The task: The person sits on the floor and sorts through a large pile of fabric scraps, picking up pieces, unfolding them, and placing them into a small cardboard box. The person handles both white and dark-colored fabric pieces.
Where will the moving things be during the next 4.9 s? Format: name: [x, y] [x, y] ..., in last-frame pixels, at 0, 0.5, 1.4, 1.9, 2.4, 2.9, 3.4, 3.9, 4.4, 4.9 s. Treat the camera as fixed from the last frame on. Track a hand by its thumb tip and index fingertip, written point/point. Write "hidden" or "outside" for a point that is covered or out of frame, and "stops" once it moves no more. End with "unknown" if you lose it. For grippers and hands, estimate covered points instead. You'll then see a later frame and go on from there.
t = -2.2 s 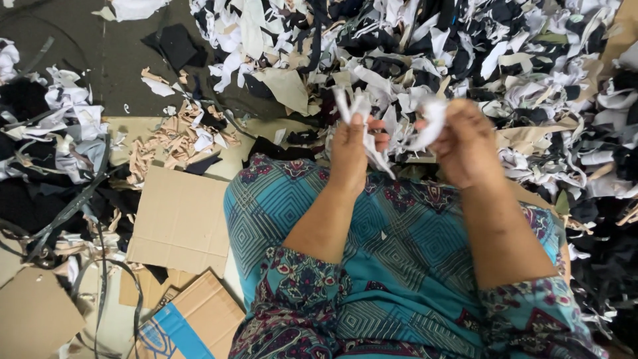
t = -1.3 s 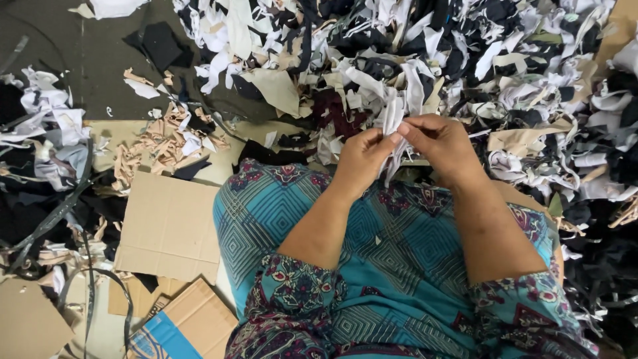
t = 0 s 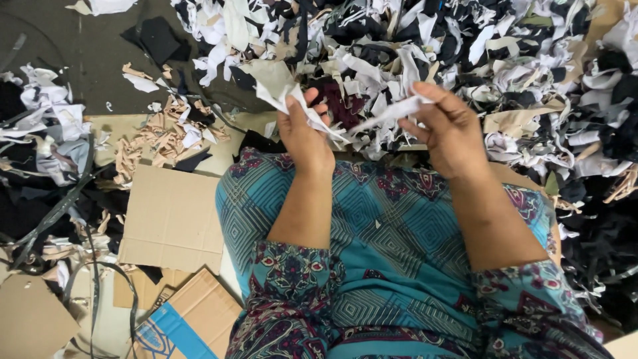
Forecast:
bunch of white fabric strips: [297, 106] [363, 124] [274, 112] [352, 131] [313, 98] [350, 93] [403, 91] [381, 85] hidden hidden
narrow white fabric strip: [394, 113] [405, 127] hidden hidden hidden hidden hidden hidden hidden hidden
wide white fabric scrap: hidden hidden [365, 94] [349, 87] [353, 82] hidden hidden hidden hidden hidden
left hand: [290, 98]/[301, 93] [364, 117]/[366, 118] [273, 105]/[277, 96] [352, 109]/[365, 116] [315, 110]/[333, 103] [361, 116]/[354, 116] [369, 116]/[377, 94] [339, 91]/[347, 53] [382, 112]/[380, 88] [374, 120]/[369, 86]
right hand: [421, 105]/[417, 88] [428, 129]/[436, 120] [364, 91]/[366, 79] [355, 99]/[355, 113] [391, 82]/[390, 94] [373, 77]/[373, 74] [430, 76]/[430, 74] [439, 88]/[413, 74] [382, 112]/[387, 85] [397, 152]/[398, 108]

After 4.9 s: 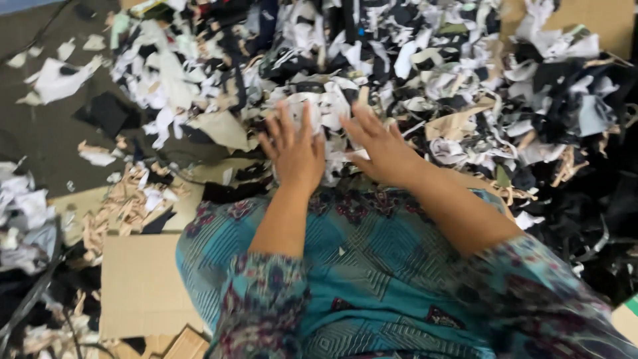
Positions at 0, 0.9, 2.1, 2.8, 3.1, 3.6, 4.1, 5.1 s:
large bundle of mixed fabric scraps: [439, 20] [454, 49] [591, 60] [542, 116] [533, 112] [549, 119] [524, 127] [524, 127]
navy and beige fabric pieces: hidden hidden hidden [486, 118] [486, 118] [507, 99] [526, 123] [378, 156]
left hand: [321, 134]/[309, 105] [408, 90]/[432, 30] [523, 81]/[521, 36] [502, 196]/[512, 167] [507, 165]/[511, 162] [513, 101]/[501, 91] [519, 119]/[506, 108] [372, 161]/[365, 177]
right hand: [347, 158]/[338, 119] [446, 80]/[471, 3] unknown

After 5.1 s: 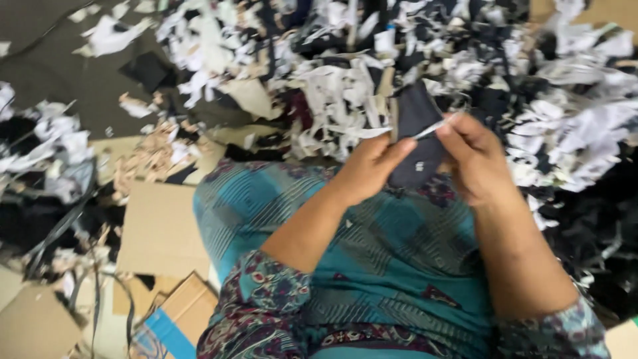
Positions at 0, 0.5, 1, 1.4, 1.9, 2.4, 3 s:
navy and beige fabric pieces: [416, 140] [314, 134] [324, 128] [273, 107] [308, 127] [329, 124] [344, 117]
navy fabric piece: hidden hidden hidden [407, 85] [391, 100] [384, 97] [374, 88]
left hand: [410, 142]/[400, 159] [309, 134]/[322, 131] [310, 142]/[325, 148] [252, 120]/[272, 108] [291, 133]/[304, 126] [315, 123]/[326, 127] [338, 135]/[346, 130]
right hand: [441, 127]/[439, 128] [332, 129]/[329, 126] [358, 117]/[357, 121] [421, 78]/[418, 81] [397, 79]/[398, 70] [391, 91]/[383, 75] [346, 140]/[344, 122]

